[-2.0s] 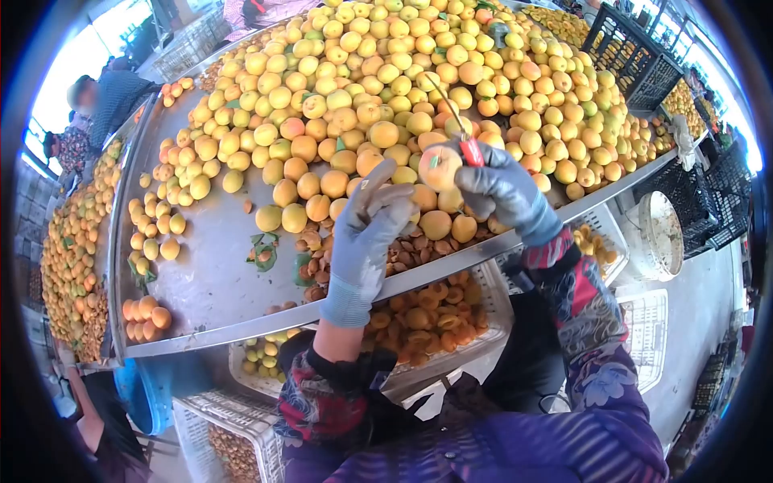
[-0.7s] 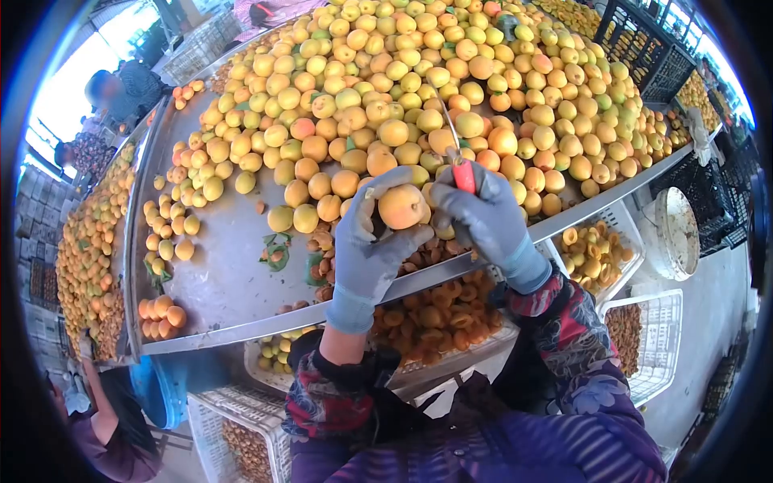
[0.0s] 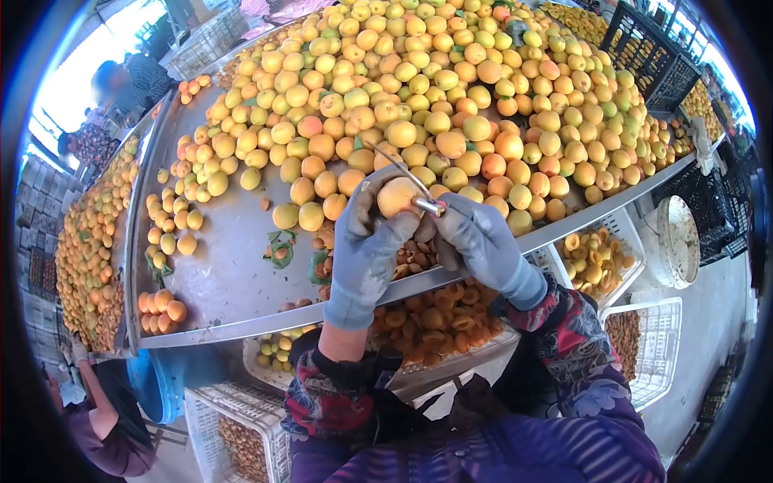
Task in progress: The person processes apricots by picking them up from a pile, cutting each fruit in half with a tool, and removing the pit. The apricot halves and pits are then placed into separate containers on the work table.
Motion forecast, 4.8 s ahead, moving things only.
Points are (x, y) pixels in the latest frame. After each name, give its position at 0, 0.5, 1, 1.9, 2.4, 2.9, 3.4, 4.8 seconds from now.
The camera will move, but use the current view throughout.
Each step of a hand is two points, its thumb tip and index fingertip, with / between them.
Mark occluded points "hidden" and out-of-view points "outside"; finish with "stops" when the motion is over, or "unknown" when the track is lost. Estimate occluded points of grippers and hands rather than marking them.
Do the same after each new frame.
red-handled curved pitting knife: (432, 204) (430, 202) (455, 191) (421, 218) (411, 226) (409, 229) (409, 231) (458, 200)
pale orange apricot: (399, 198) (402, 201) (392, 193) (390, 196) (374, 193) (362, 194) (358, 195) (413, 232)
left hand: (409, 215)/(400, 171) (416, 217)/(405, 181) (389, 206)/(392, 161) (388, 202)/(387, 168) (348, 189)/(367, 173) (341, 193)/(365, 181) (321, 182)/(356, 174) (390, 205)/(420, 215)
right hand: (445, 216)/(425, 231) (449, 211)/(429, 247) (490, 195)/(449, 236) (431, 228)/(419, 253) (416, 239)/(412, 236) (409, 245)/(417, 238) (410, 248)/(420, 236) (434, 246)/(440, 222)

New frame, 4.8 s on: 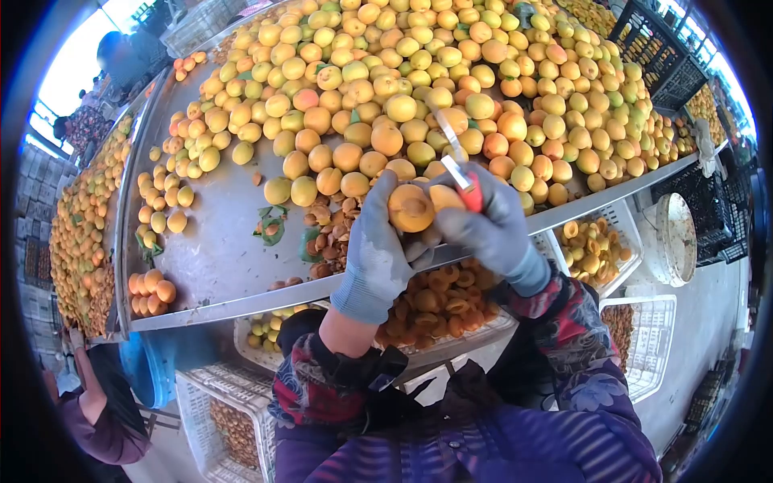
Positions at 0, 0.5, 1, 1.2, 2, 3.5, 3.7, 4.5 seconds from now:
red-handled curved pitting knife: (461, 174) (490, 161) (547, 123) (523, 125) (498, 118) (506, 116) (498, 126) (442, 162)
pale orange apricot: (412, 208) (401, 216) (432, 229) (427, 224) (426, 209) hidden hidden hidden
yellow-orange apricot: (386, 138) (386, 138) (386, 138) (386, 138) (386, 138) (393, 138) (391, 133) (396, 162)
left hand: (387, 179)/(419, 191) (375, 171)/(417, 198) (403, 181)/(436, 200) (395, 178)/(424, 185) (393, 168)/(423, 177) (396, 149)/(379, 129) (402, 150)/(375, 122) (403, 180)/(386, 124)
right hand: (435, 223)/(441, 198) (476, 199)/(464, 206) (530, 133)/(481, 151) (509, 134)/(458, 150) (499, 110)/(467, 125) (492, 143)/(488, 145) (488, 150)/(484, 151) (459, 177)/(432, 185)

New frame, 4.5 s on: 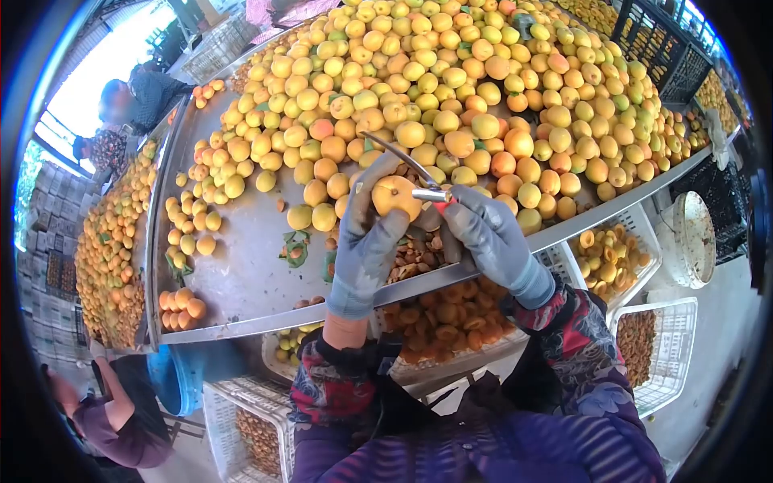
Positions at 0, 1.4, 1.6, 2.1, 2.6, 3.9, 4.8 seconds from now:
red-handled curved pitting knife: (437, 194) (452, 157) (427, 209) (417, 220) (419, 222) (410, 221) (405, 228)
yellow-orange apricot: (395, 198) (378, 197) (377, 196) (370, 202) (380, 203) (360, 185) (356, 194)
left hand: (402, 213)/(388, 160) (388, 205)/(373, 170) (377, 208)/(374, 164) (381, 217)/(371, 170) (392, 216)/(379, 175) (341, 189)/(367, 176) (323, 187)/(360, 178)
right hand: (451, 209)/(431, 214) (444, 185)/(451, 192) (434, 221)/(434, 223) (420, 238)/(424, 235) (422, 241)/(419, 231) (405, 246)/(422, 241) (403, 250)/(424, 240)

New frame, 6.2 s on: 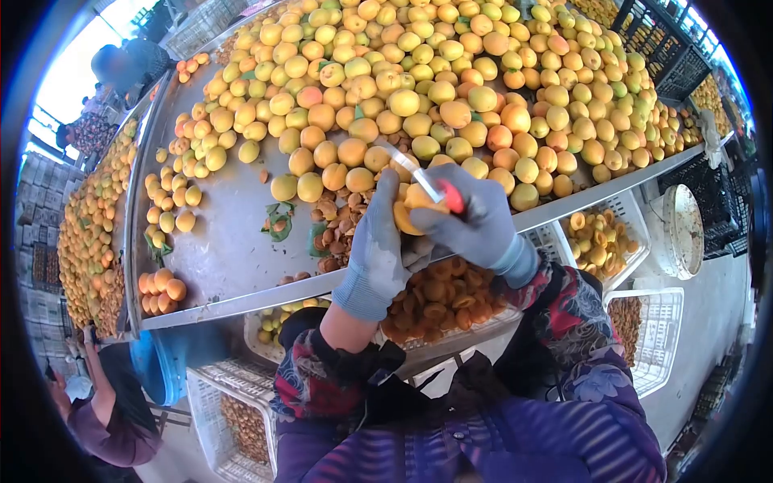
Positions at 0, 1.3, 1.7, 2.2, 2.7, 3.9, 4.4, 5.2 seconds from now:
red-handled curved pitting knife: (435, 188) (540, 139) (542, 122) (543, 136) (527, 132) (493, 123) (515, 109) (491, 148)
yellow-orange apricot: (414, 211) (452, 209) (454, 215) (452, 213) (458, 219) (481, 264) hidden hidden
red-blushed apricot: (505, 159) hidden hidden hidden hidden hidden (509, 131) (426, 181)
left hand: (382, 178)/(417, 194) (469, 236)/(465, 185) (477, 240)/(463, 177) (473, 246)/(465, 189) (480, 241)/(465, 169) (494, 271)/(500, 244) (468, 229)/(471, 207) (447, 208)/(422, 150)
right hand: (419, 217)/(423, 190) (505, 151)/(483, 151) (535, 134)/(482, 147) (530, 155)/(480, 150) (546, 130)/(496, 157) (495, 145)/(515, 134) (509, 128)/(518, 132) (458, 192)/(458, 169)

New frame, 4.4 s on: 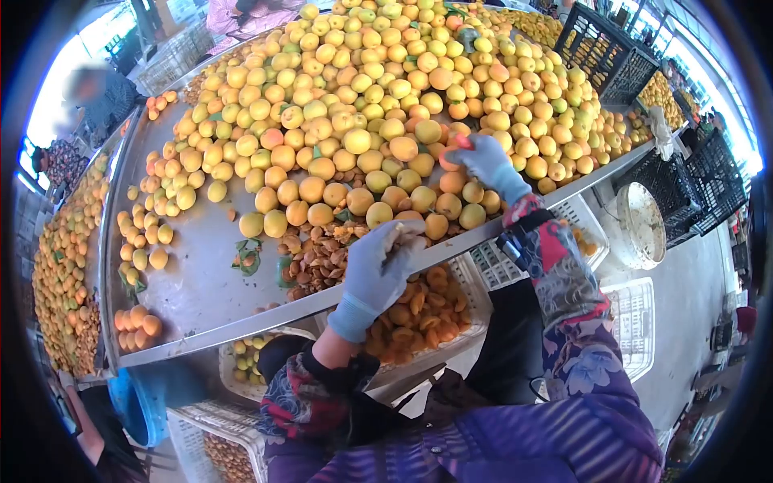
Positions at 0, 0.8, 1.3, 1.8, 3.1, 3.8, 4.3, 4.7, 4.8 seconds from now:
red-handled curved pitting knife: (457, 138) (430, 174) (426, 177) (420, 184) (379, 225) (373, 225) (368, 231) stops
red-blushed apricot: (452, 158) (376, 207) (383, 215) (361, 203) (350, 201) (336, 194) (323, 193) stops
left hand: (418, 246)/(419, 228) (397, 229)/(372, 181) (398, 231)/(374, 180) (369, 223)/(355, 173) (360, 219)/(347, 175) (319, 197)/(336, 176) (305, 195)/(314, 175) (298, 196)/(327, 190) (294, 193)/(324, 181)
right hand: (452, 155)/(461, 158) (404, 214)/(404, 195) (409, 228)/(398, 196) (429, 194)/(403, 217) (392, 232)/(381, 265) (381, 240)/(375, 253) stops

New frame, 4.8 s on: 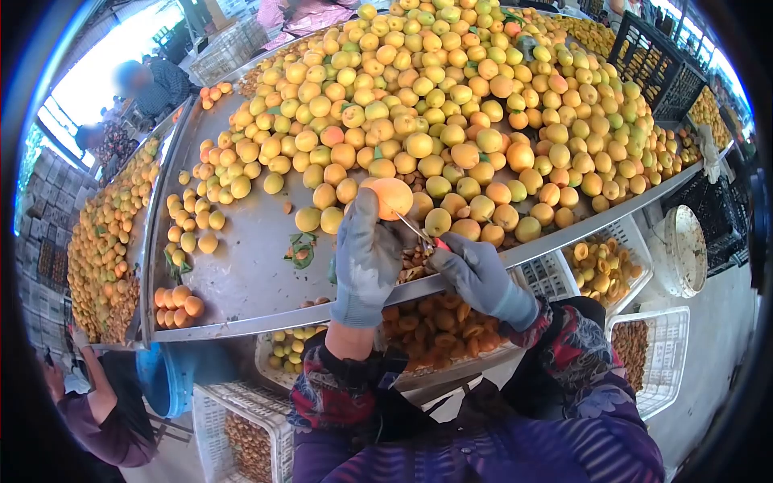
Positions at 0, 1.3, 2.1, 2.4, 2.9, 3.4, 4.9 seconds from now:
red-handled curved pitting knife: (429, 240) (434, 241) (476, 195) (460, 208) (442, 228) (510, 166) (443, 199)
red-blushed apricot: (389, 198) (392, 201) (419, 212) (449, 224) (435, 242) (426, 219) (440, 215)
left hand: (359, 195)/(389, 186) (370, 199)/(402, 194) (403, 208)/(424, 195) (446, 228)/(446, 194) (424, 219)/(437, 222) (394, 198)/(442, 212) (423, 216)/(437, 201)
right hand: (438, 253)/(436, 257) (446, 257)/(444, 251) (460, 241)/(458, 212) (451, 249)/(459, 201) (442, 252)/(459, 212) (498, 193)/(482, 191) (443, 235)/(456, 193)

